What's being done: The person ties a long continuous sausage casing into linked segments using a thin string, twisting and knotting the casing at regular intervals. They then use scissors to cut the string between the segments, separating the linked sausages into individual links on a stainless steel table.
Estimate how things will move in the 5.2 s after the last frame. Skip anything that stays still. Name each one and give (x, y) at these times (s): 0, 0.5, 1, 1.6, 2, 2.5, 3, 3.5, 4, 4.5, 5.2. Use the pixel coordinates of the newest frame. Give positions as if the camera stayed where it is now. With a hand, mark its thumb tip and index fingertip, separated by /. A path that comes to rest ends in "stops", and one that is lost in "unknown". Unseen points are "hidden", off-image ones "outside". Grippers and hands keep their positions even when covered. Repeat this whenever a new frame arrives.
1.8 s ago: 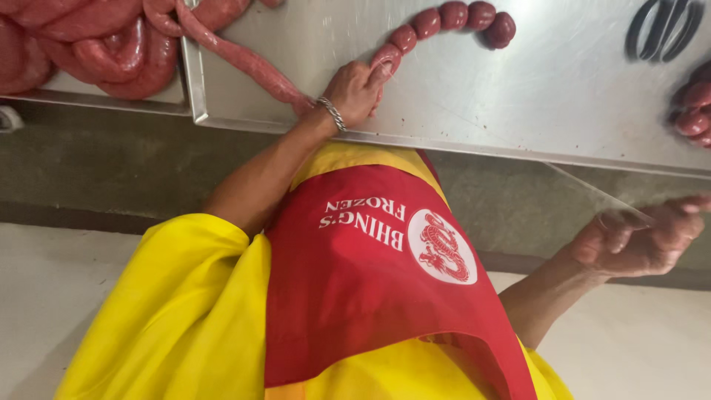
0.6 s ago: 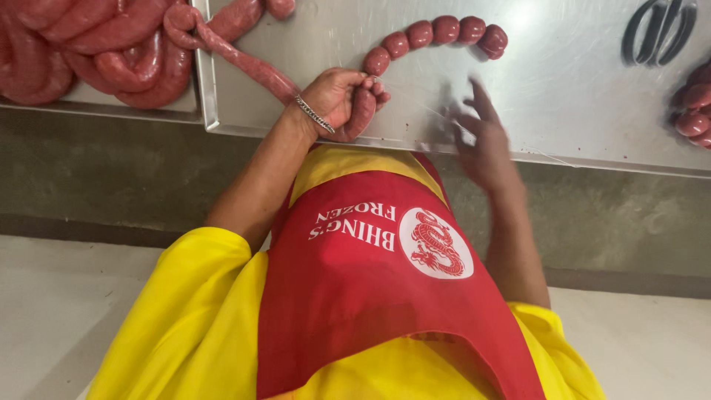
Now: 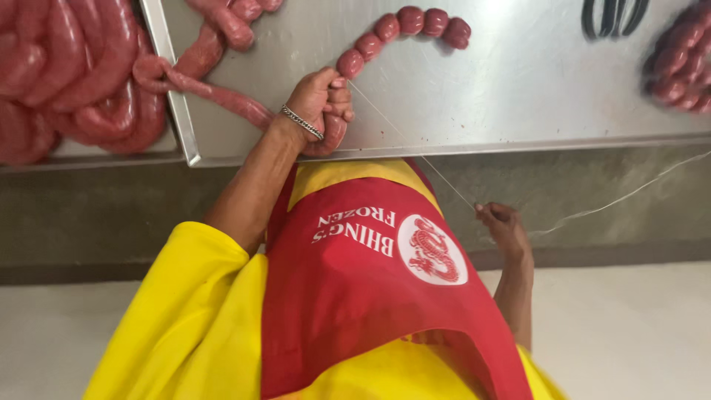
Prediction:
long untied sausage casing: (228, 100) (243, 96) (244, 100) (234, 98) (239, 100) (243, 100) (249, 98) (230, 114) (241, 117) (244, 120) (263, 117)
chain of tied sausage links: (409, 21) (425, 31) (423, 25) (426, 21) (433, 26) (421, 15) (441, 10) (424, 15) (435, 33) (438, 29) (470, 38)
thin white string: (444, 180) (528, 123) (584, 147) (454, 179) (539, 145) (443, 146) (538, 202) (478, 194) (484, 191) (566, 154) (540, 158)
left hand: (339, 74)/(335, 86) (361, 86)/(363, 104) (373, 78)/(375, 97) (358, 76)/(359, 99) (375, 100)/(380, 107) (383, 66)/(391, 84) (386, 68)/(387, 84) (346, 145)/(331, 96) (335, 150)/(315, 141) (370, 104)/(362, 97) (385, 84)/(381, 111)
right hand: (495, 208)/(492, 215) (402, 79)/(395, 44) (480, 179)/(480, 157) (508, 211)/(503, 217) (457, 58)/(475, 22) (444, 166)/(439, 136) (518, 251)/(515, 256) (542, 222)/(534, 216) (546, 206)/(544, 199) (458, 46)/(466, 25) (473, 175)/(472, 160)

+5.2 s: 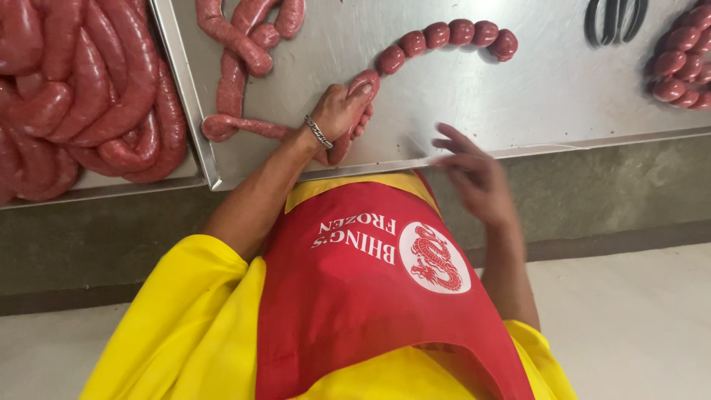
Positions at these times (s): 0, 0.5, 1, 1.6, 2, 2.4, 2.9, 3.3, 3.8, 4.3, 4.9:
long untied sausage casing: (250, 126) (221, 121) (231, 108) (229, 101) (235, 115) (239, 113) (236, 113) (238, 108) (241, 111) (240, 111) (249, 102)
chain of tied sausage links: (450, 33) (429, 20) (431, 13) (415, 16) (417, 18) (419, 14) (404, 16) (401, 8) outside (394, 3) (410, 8)
thin white string: (528, 148) (486, 197) (507, 186) (550, 164) (461, 189) (467, 177) (475, 158) (476, 183) hidden hidden (559, 180)
left hand: (369, 85)/(367, 112) (352, 84)/(355, 100) (348, 86)/(354, 100) (347, 84)/(350, 109) (336, 76)/(342, 94) (338, 93)/(345, 99) (334, 82)/(338, 109) (323, 84)/(329, 97) (328, 105)/(324, 97) (326, 82)/(328, 111) (317, 76)/(337, 93)
right hand: (462, 169)/(460, 155) (487, 224)/(484, 226) (521, 66)/(550, 29) (573, 180)/(568, 172) (482, 216)/(480, 215) (511, 62)/(540, 25) (532, 158)/(530, 138) (489, 215)/(487, 210) (508, 47)/(542, 1) (482, 135)/(478, 123) (495, 202)/(495, 209)

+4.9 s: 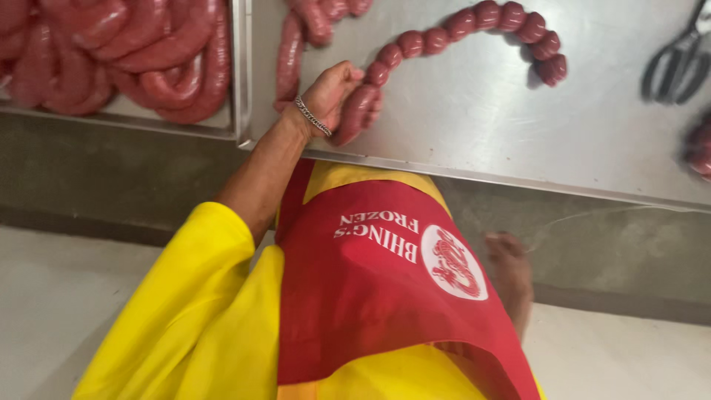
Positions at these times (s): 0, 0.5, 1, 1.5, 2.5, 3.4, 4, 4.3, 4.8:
long untied sausage casing: (287, 83) (288, 78) (281, 80) (290, 63) (285, 76) (297, 67) (296, 67) (301, 46) (306, 19)
chain of tied sausage links: (467, 22) (476, 4) (448, 5) (467, 9) (470, 19) (428, 26) (483, 23) (493, 21) (476, 20)
thin white string: (567, 217) (586, 144) (568, 178) (544, 221) (579, 135) (479, 193) (477, 187) (476, 184) (475, 180)
left hand: (359, 71)/(376, 91) (360, 88)/(355, 108) (350, 80)/(354, 105) (343, 75)/(354, 95) (369, 91)/(369, 106) (363, 87)/(358, 99) (364, 98)/(368, 111) (361, 88)/(366, 103) (368, 79)/(367, 90)
right hand: (501, 226)/(500, 233) (416, 53)/(414, 17) (597, 192)/(595, 189) (490, 234)/(487, 232) (474, 40)/(493, 15) (504, 234)/(496, 236) (545, 122)/(598, 86) (377, 97)/(370, 45) (540, 216)/(531, 212)

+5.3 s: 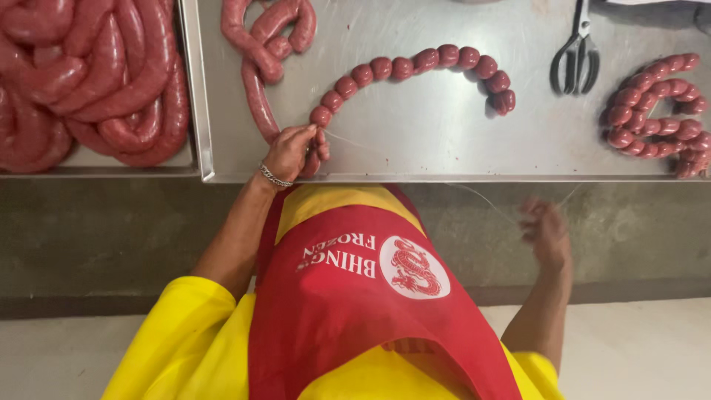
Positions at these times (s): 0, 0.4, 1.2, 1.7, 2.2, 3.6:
long untied sausage casing: (256, 89) (257, 99) (259, 98) (259, 94) (242, 77) (268, 98)
thin white string: (467, 189) (519, 160) (427, 209) (441, 209) (372, 148) hidden
black-handled scissors: (578, 47) (578, 47) (578, 47) (578, 47) (584, 51) (363, 165)
left hand: (311, 125)/(319, 139) (315, 132)/(324, 143) (327, 117)/(332, 134) (314, 117)/(327, 127) (300, 129)/(311, 130) (320, 131)/(334, 133)
right hand: (538, 207)/(526, 201) (357, 95)/(365, 83) (499, 242)/(491, 244) (528, 232)/(521, 245) (554, 80)/(573, 66) (368, 185)/(385, 175)

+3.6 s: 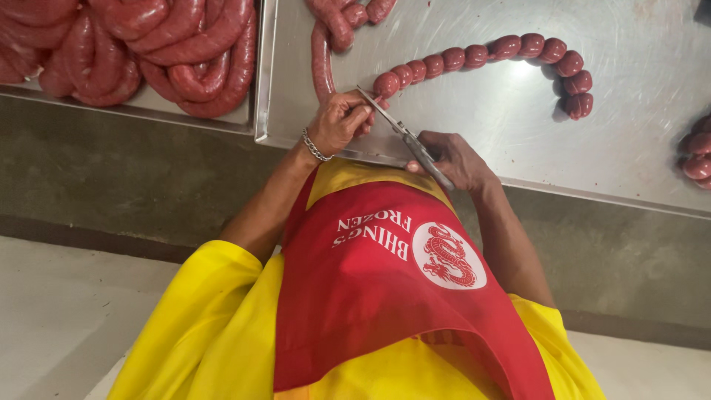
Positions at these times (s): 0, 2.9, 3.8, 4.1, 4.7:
long untied sausage casing: (322, 61) outside outside outside outside
chain of tied sausage links: (494, 51) outside outside outside outside
black-handled scissors: (413, 144) (601, 66) stops
left hand: (369, 105)/(381, 109) (315, 59)/(314, 63) (313, 54)/(315, 54) stops
right hand: (407, 168)/(424, 162) outside outside outside outside

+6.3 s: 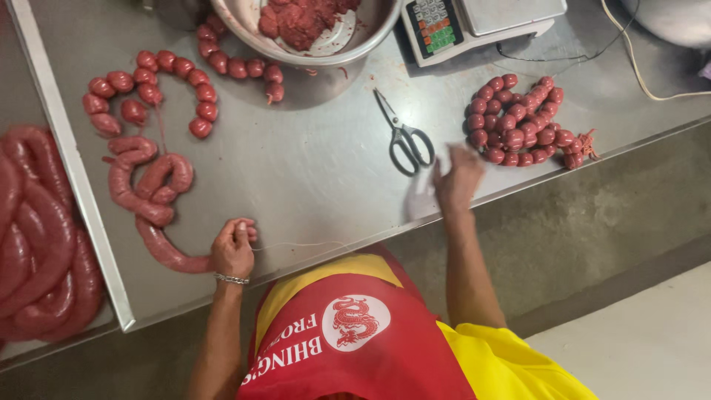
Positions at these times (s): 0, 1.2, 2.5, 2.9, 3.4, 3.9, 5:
long untied sausage casing: (153, 209) (189, 202) (210, 202) (190, 197) (182, 213) (254, 240) (237, 264)
thin white string: (300, 246) (441, 219) (352, 225) (380, 202) hidden hidden (339, 202)
left hand: (242, 222)/(250, 223) (267, 229)/(272, 235) (278, 228)/(286, 233) (265, 253)/(251, 210) (249, 261)/(229, 258) (244, 254)/(233, 241) (227, 304)/(207, 291)
right hand: (433, 162)/(444, 145) (379, 258)/(381, 262) (384, 206)/(395, 211) (454, 186)/(460, 184) (254, 266)/(236, 240) (355, 199)/(348, 192) (256, 278)/(230, 249)

